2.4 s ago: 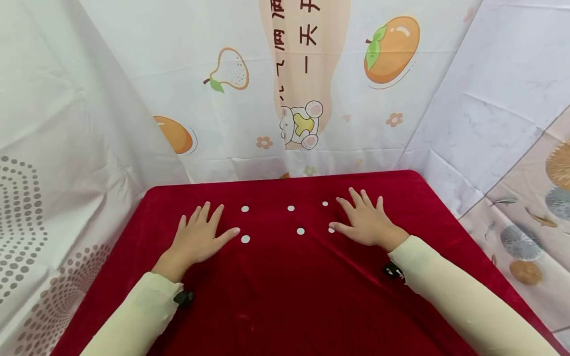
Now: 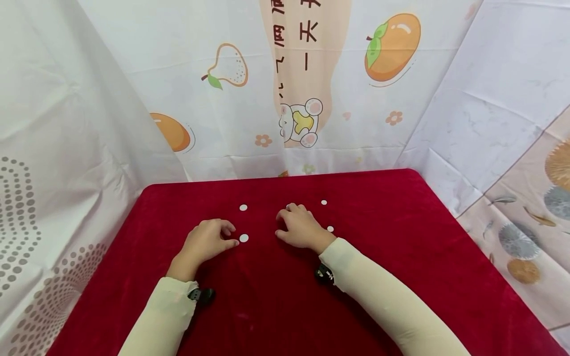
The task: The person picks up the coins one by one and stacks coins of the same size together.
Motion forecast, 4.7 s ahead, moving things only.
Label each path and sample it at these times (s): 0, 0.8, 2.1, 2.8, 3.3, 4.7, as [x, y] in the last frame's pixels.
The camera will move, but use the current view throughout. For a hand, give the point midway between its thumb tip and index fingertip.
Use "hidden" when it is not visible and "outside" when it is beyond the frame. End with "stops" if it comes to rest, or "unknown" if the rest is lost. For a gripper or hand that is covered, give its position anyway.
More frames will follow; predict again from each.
left hand: [232, 240] [234, 242] [237, 241] [238, 242] [239, 239] [246, 237]
right hand: [274, 228] [260, 234] [246, 238] [245, 238] [244, 238] [251, 234]

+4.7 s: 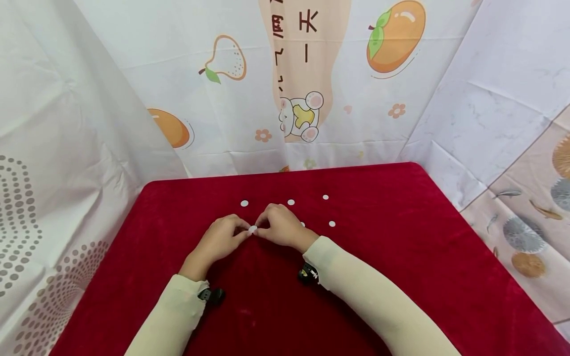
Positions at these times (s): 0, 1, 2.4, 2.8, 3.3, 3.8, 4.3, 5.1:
large silver coin: [253, 229] [268, 233] [292, 247] [294, 252] stops
left hand: [247, 234] [263, 239] [286, 252] [289, 256] stops
right hand: [252, 231] [268, 237] [292, 251] [295, 257] stops

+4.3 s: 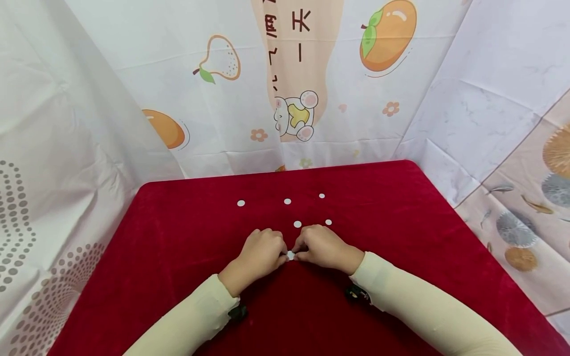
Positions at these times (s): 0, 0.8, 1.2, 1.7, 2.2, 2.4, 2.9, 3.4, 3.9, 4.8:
left hand: [283, 260] [284, 258] [284, 258] [285, 259] [283, 259] [281, 258] [274, 245] [263, 232] [253, 214] [234, 203]
right hand: [292, 258] [292, 259] [292, 259] [293, 258] [292, 257] [291, 255] [284, 246] [276, 235] [263, 224] [256, 211]

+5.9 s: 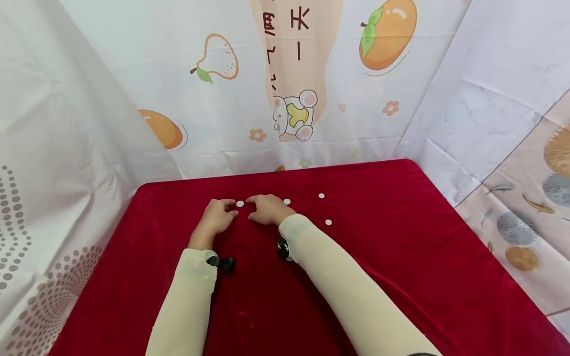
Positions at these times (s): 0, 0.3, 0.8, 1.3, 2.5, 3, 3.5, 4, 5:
large silver coin: [240, 204] [240, 204] [240, 206] [241, 208] [244, 214] [246, 214] [246, 214] [248, 212] [256, 208]
left hand: [231, 207] [233, 208] [234, 211] [234, 211] [238, 216] [239, 216] [240, 216] [242, 215] [250, 211]

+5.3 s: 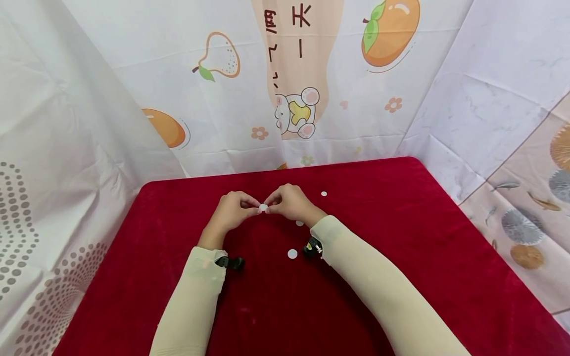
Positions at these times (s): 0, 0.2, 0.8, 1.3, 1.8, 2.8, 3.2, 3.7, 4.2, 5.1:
large silver coin: [264, 207] [267, 209] [280, 217] [288, 224] [291, 230] [292, 240] [292, 242] [292, 243] [292, 248] [293, 250]
left hand: [258, 210] [262, 212] [274, 222] [282, 228] [286, 234] [286, 245] [287, 247] [287, 248] [286, 252] [287, 254]
right hand: [262, 210] [266, 211] [278, 220] [288, 227] [291, 234] [291, 244] [292, 245] [292, 247] [293, 251] [294, 255]

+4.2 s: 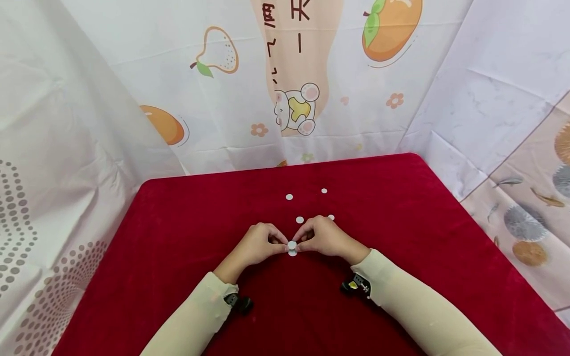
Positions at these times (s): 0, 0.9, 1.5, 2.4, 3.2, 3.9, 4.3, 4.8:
left hand: [286, 249] [286, 252] [286, 254] [287, 254] [287, 254] [286, 254] [286, 252] [288, 235]

